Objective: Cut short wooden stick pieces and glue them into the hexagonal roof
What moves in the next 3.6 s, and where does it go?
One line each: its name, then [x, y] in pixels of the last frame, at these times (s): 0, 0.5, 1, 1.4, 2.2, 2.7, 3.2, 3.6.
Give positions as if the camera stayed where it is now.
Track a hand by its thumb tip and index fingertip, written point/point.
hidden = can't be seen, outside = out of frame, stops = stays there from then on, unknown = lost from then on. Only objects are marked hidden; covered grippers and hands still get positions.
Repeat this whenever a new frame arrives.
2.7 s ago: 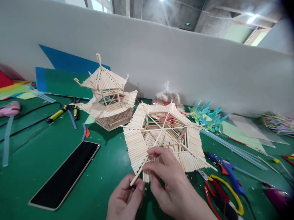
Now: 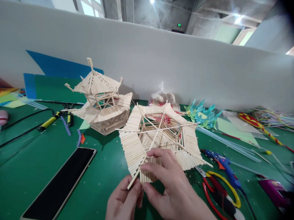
right hand: [149, 183]/[140, 170] [149, 185]/[141, 169] [149, 184]/[140, 171] [149, 184]/[140, 174] [158, 190]/[151, 174] [150, 185]/[139, 175] [153, 188]/[142, 172] [161, 189]/[149, 177]

